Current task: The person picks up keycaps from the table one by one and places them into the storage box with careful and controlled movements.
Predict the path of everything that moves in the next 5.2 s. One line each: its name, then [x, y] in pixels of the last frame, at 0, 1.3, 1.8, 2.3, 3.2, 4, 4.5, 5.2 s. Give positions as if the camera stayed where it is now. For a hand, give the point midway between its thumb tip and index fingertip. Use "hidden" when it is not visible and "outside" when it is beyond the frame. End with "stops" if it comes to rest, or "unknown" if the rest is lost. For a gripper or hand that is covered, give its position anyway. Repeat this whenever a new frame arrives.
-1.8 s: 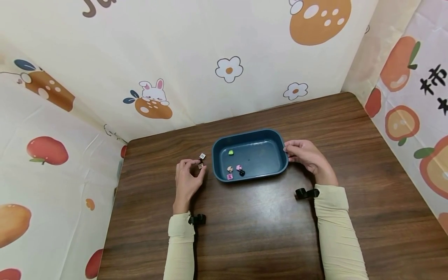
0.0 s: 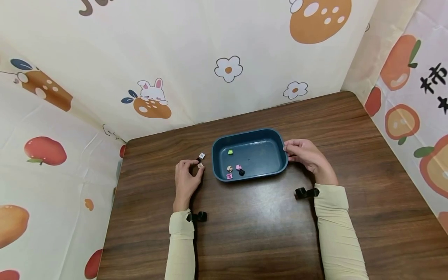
tan keycap: [200, 166] [201, 165] [200, 164] [199, 163] [201, 161] [208, 160] [211, 159] [215, 158]
left hand: [201, 166] [201, 166] [200, 166] [199, 164] [201, 163] [208, 162] [212, 160] [216, 160]

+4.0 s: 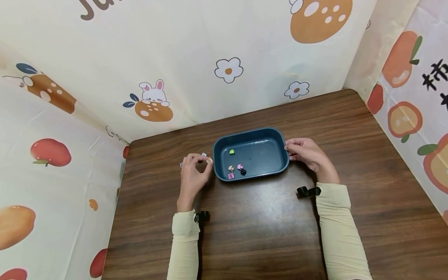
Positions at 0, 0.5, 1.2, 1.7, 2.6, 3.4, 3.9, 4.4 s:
tan keycap: [209, 160] [212, 159] [216, 158] [219, 159] [222, 160] [226, 161] stops
left hand: [210, 162] [214, 160] [217, 160] [220, 161] [223, 162] [221, 161] [211, 160] [199, 160]

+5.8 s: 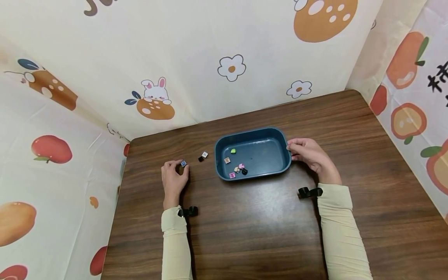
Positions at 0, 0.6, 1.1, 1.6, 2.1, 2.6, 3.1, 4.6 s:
light blue keycap: [183, 163] [183, 164] [183, 164] [184, 162] [185, 161] [187, 160] [192, 162] [204, 161]
left hand: [184, 164] [184, 166] [184, 166] [185, 165] [186, 164] [188, 163] [193, 164] [205, 164]

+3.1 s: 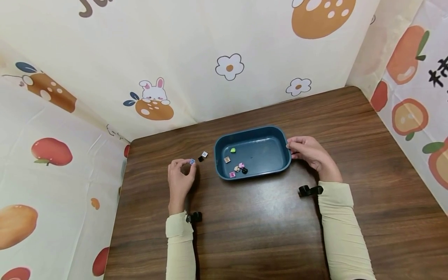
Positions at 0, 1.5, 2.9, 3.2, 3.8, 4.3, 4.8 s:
light blue keycap: [192, 162] [203, 161] [212, 160] [211, 158] [213, 157] [216, 158] [219, 159]
left hand: [193, 164] [204, 163] [213, 163] [213, 161] [214, 160] [217, 161] [221, 162]

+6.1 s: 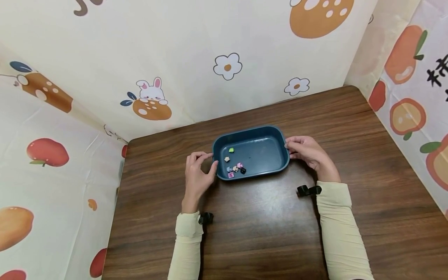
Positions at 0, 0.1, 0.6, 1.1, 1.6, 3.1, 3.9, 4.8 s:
left hand: [215, 160] [213, 159] [205, 159] [200, 160] [198, 160] stops

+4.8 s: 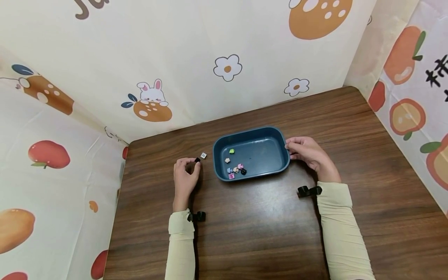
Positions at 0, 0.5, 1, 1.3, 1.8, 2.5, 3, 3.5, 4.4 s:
black keycap: [197, 160] [198, 160] [199, 161] [201, 160] [204, 161] [207, 160] [209, 159] [213, 158] [222, 160]
left hand: [197, 163] [198, 163] [200, 163] [201, 163] [203, 163] [206, 162] [209, 162] [214, 161] [222, 162]

